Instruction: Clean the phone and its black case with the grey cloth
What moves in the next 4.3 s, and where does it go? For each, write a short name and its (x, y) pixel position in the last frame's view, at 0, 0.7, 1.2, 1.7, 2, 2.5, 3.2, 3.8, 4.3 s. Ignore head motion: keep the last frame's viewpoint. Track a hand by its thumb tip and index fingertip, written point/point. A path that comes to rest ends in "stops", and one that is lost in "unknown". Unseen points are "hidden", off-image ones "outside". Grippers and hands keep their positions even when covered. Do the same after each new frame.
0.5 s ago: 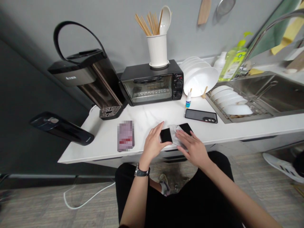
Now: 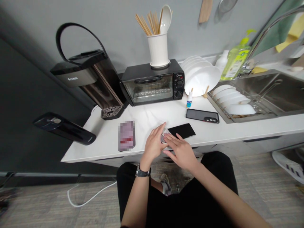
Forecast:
grey cleaning cloth: (165, 136) (166, 134) (165, 136) (168, 133) (191, 130) (185, 130) (187, 129) (169, 117) (174, 116)
black phone case: (202, 116) (202, 116) (202, 116) (202, 116) (202, 116) (202, 116) (202, 116) (202, 116) (207, 124)
left hand: (167, 140)/(166, 123) (169, 141)/(166, 122) (169, 141)/(167, 123) (171, 142)/(167, 122) (173, 143)/(168, 122) (173, 142)/(168, 122) (173, 142)/(168, 122) (171, 144)/(162, 120) (169, 144)/(172, 127)
right hand: (164, 150)/(163, 138) (169, 148)/(166, 138) (163, 149)/(163, 135) (166, 151)/(168, 134) (184, 139)/(188, 126) (181, 141)/(181, 129) (182, 148)/(183, 132) (174, 120)/(173, 113) (209, 135)/(204, 130)

